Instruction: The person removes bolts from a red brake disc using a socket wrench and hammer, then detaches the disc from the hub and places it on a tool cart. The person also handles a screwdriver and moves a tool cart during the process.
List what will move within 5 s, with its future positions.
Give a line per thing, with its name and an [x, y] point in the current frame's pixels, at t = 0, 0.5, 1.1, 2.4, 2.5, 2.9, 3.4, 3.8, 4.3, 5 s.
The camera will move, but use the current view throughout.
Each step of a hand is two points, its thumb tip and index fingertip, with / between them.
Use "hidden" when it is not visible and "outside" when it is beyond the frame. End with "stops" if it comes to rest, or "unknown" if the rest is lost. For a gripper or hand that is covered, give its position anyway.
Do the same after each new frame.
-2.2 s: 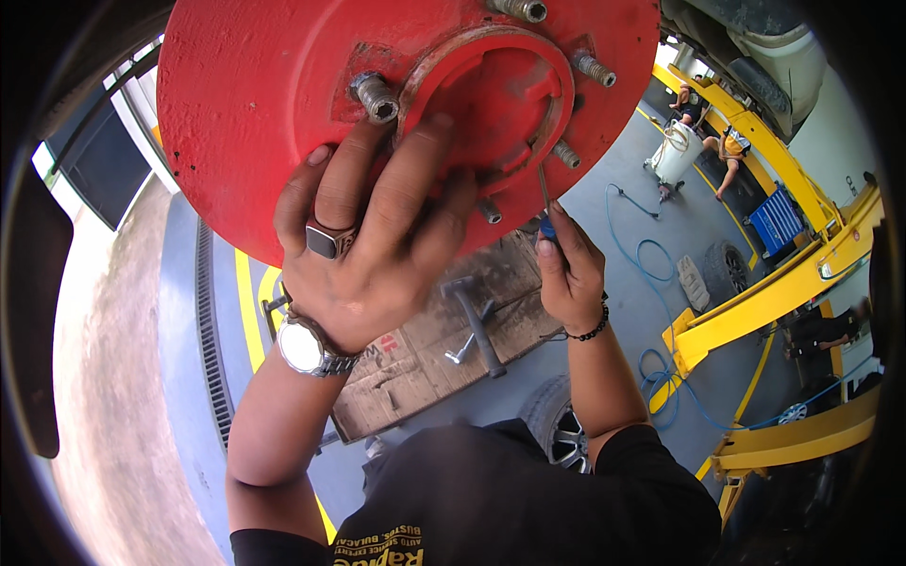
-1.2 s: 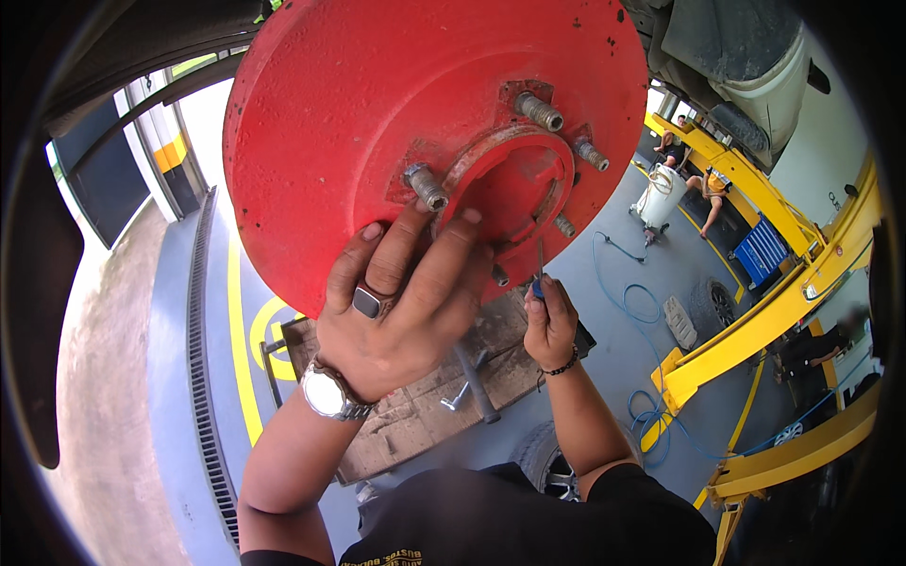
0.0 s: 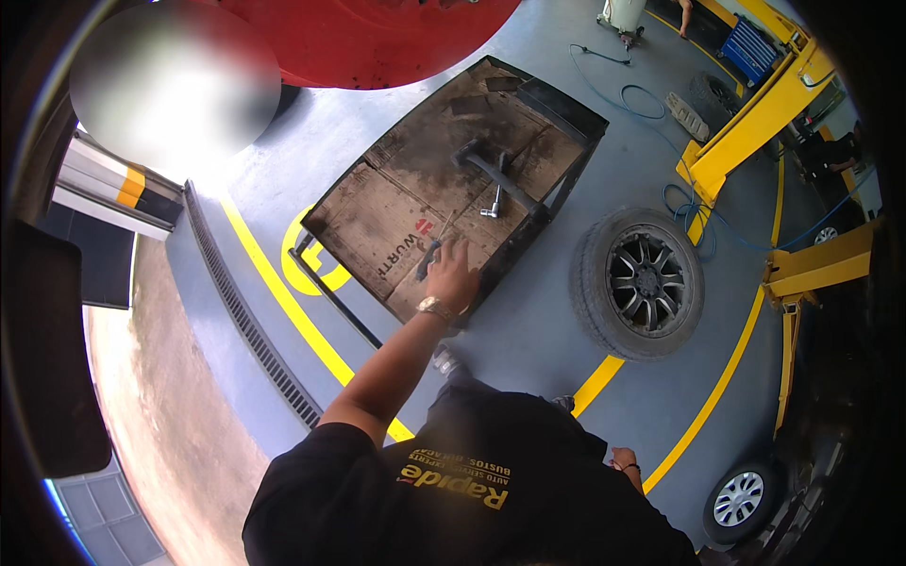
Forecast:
left hand: [478, 274]/[468, 243] [590, 377]/[579, 361] [698, 320]/[682, 313] [776, 225]/[769, 221] [773, 219]/[766, 217] [766, 164]/[764, 165] [795, 150]/[791, 149] [807, 135]/[801, 132] [811, 122]/[810, 121] [771, 90]/[769, 90]
right hand: [612, 446]/[611, 452] [699, 434]/[700, 429] [722, 500]/[719, 496] [799, 247]/[797, 251] [798, 247]/[796, 253] [812, 184]/[810, 186] [824, 228]/[823, 233] [823, 210]/[822, 216] [821, 156]/[821, 160] [770, 82]/[768, 83]

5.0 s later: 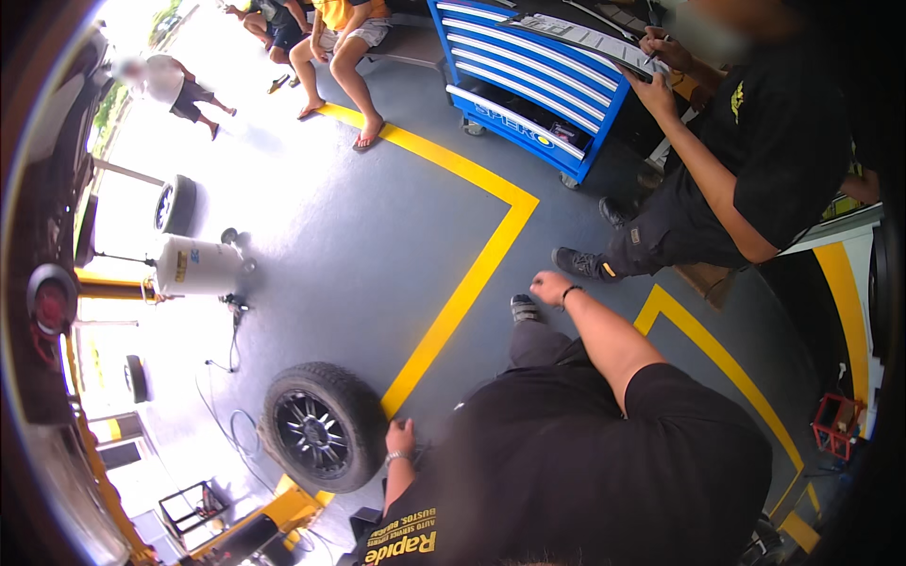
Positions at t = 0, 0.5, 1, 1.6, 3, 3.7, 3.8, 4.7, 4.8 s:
long blue-and-black screwdriver: hidden hidden hidden hidden [436, 333] [457, 325] [430, 314] hidden hidden
wooden-handled ball-peen hammer: hidden hidden hidden [490, 91] [490, 91] [508, 80] [498, 81] [489, 94] [488, 94]
blue tool chest drawer: [515, 127] [511, 123] [501, 121] [487, 134] [482, 69] stops
left hand: [413, 425]/[405, 426] [380, 374]/[378, 376] [275, 177]/[275, 182] [384, 116]/[388, 113] [417, 123]/[421, 124] [508, 112]/[497, 112] [504, 117]/[501, 117] [462, 144]/[466, 145] [459, 143]/[460, 142]
right hand: [529, 288]/[533, 284] [573, 105]/[569, 109] [574, 124]/[569, 122] [511, 192]/[498, 201] [413, 336]/[425, 346] [434, 336]/[445, 344] [408, 321]/[415, 328] [477, 182]/[489, 189] [477, 156]/[488, 163]

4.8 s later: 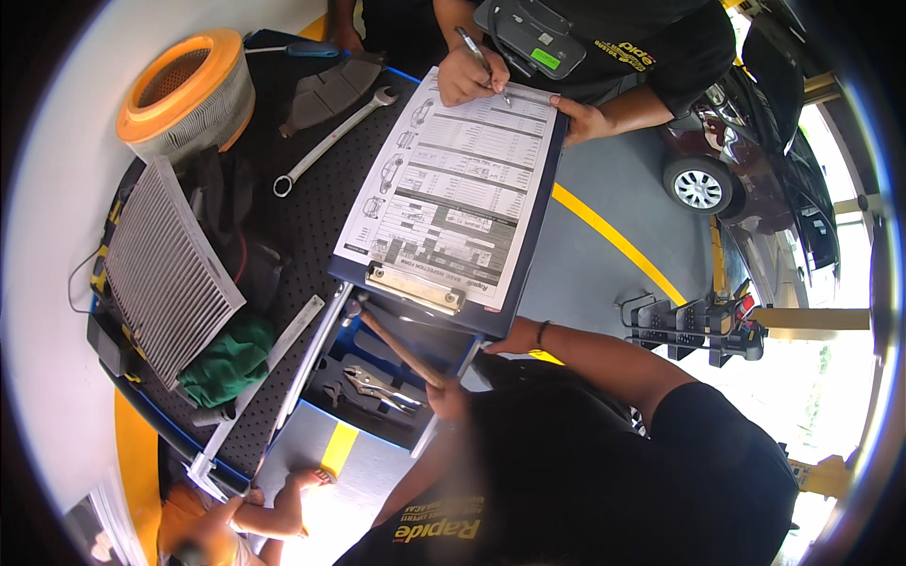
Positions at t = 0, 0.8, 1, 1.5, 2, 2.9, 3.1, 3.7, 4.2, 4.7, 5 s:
long blue-and-black screwdriver: hidden [543, 350] [603, 390] [682, 326] [721, 248] hidden hidden hidden hidden [763, 378] [763, 381]
wooden-handled ball-peen hammer: [399, 348] [589, 374] [641, 402] [699, 346] [744, 249] [761, 292] [747, 310] [739, 361] [772, 388] [769, 416] [751, 436]
blue tool chest drawer: [394, 371] [427, 295] [436, 301] [570, 322] hidden hidden hidden hidden hidden hidden hidden
left hand: [451, 374]/[440, 372] [423, 391]/[410, 378] [410, 363]/[385, 353] [667, 337]/[658, 320] [726, 260]/[721, 254] [688, 201]/[685, 194] [718, 226]/[717, 222] [741, 347]/[738, 351] [745, 362]/[742, 358] [763, 378]/[762, 375] [757, 368]/[756, 363]
right hand: [485, 349]/[480, 336] [538, 381]/[532, 383] [593, 415]/[589, 416] [673, 331]/[665, 339] [730, 242]/[720, 241] [745, 288]/[741, 290] [730, 306]/[727, 307] [719, 360]/[718, 359] [759, 387]/[756, 387] [759, 417]/[758, 417] [741, 437]/[739, 438]

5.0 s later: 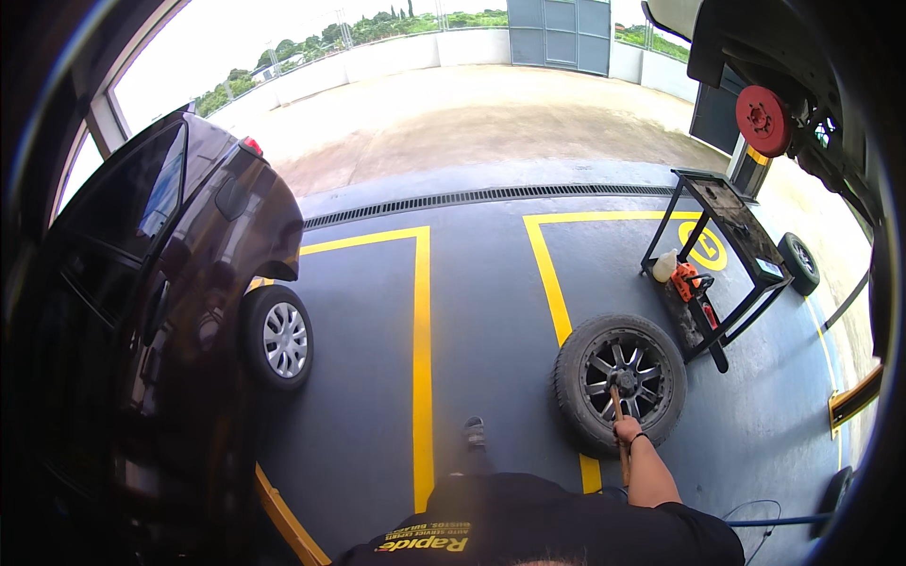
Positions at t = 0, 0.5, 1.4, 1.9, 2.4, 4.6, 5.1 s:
long blue-and-black screwdriver: [410, 401] [405, 311] [624, 114] [691, 97] [750, 87] [759, 85] [759, 86]
wooden-handled ball-peen hammer: [620, 424] [629, 372] [635, 298] [680, 278] [704, 265] hidden hidden
left hand: [410, 528]/[396, 524] [409, 318]/[399, 318] [607, 108]/[612, 110] unknown
right hand: [614, 427]/[613, 424] [581, 439]/[585, 452] [630, 295]/[632, 306] [676, 273]/[674, 283] [699, 259]/[697, 267] unknown

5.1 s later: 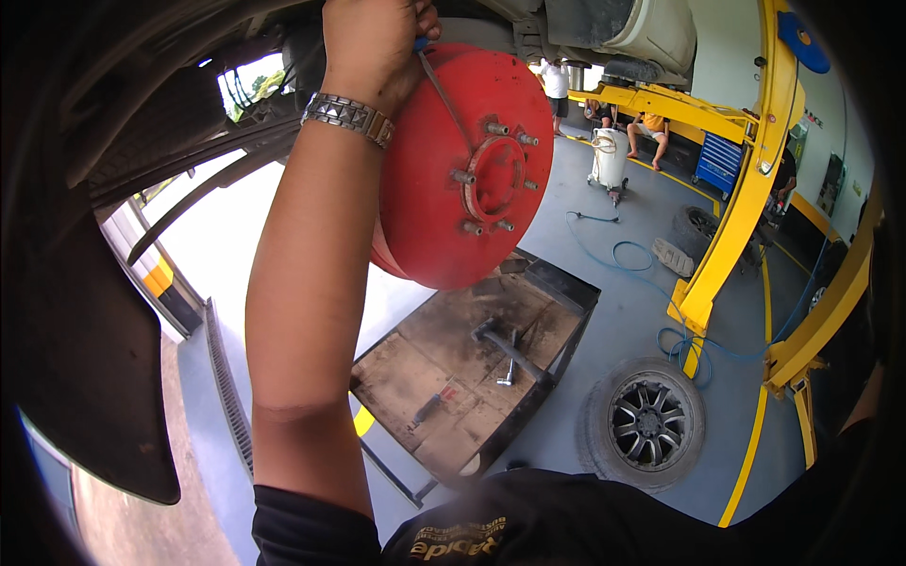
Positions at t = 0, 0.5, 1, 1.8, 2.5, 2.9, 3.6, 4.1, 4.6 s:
long blue-and-black screwdriver: [426, 62] [434, 64] [428, 77] [606, 213] [538, 181] [529, 167] [525, 161] stops
wooden-handled ball-peen hammer: hidden hidden [698, 174] [613, 357] [614, 297] [613, 228] [614, 215] [622, 209] [619, 210]
left hand: outside outside outside [651, 265]/[681, 248] [587, 184]/[595, 162] [565, 162]/[573, 149] [574, 159]/[568, 154] stops

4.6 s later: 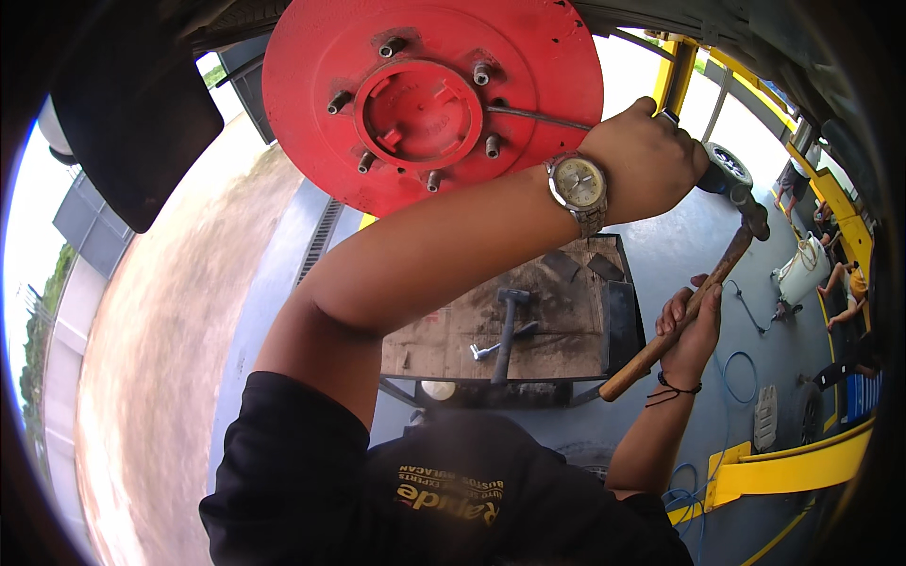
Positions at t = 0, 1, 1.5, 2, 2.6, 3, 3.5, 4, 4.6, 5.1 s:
long blue-and-black screwdriver: [587, 129] [594, 133] [614, 142] [613, 168] [589, 232] [576, 430] [568, 425] [550, 413] [434, 330] [434, 330]
wooden-handled ball-peen hammer: [694, 304] [575, 343] [584, 359] stops
red hub centering ring: [419, 115] [419, 115] [419, 115] [419, 115] [422, 119] [356, 359] [416, 391] [382, 335] [383, 336] [364, 327]
left hand: [672, 169]/[669, 156] [673, 170]/[681, 150] [599, 158]/[612, 133] [447, 161]/[381, 55] [476, 155]/[396, 50] [314, 385]/[390, 293] [366, 395]/[461, 343] [400, 359]/[369, 319] [394, 348]/[390, 333] [324, 176]/[313, 120]
right hand: [720, 290]/[690, 284] [572, 344]/[583, 345] [707, 151]/[715, 118] [692, 177]/[709, 172] [703, 251]/[725, 243] [577, 442]/[584, 447] [563, 447]/[570, 449] [557, 433]/[569, 429] [503, 316]/[516, 298] [670, 78]/[646, 49]

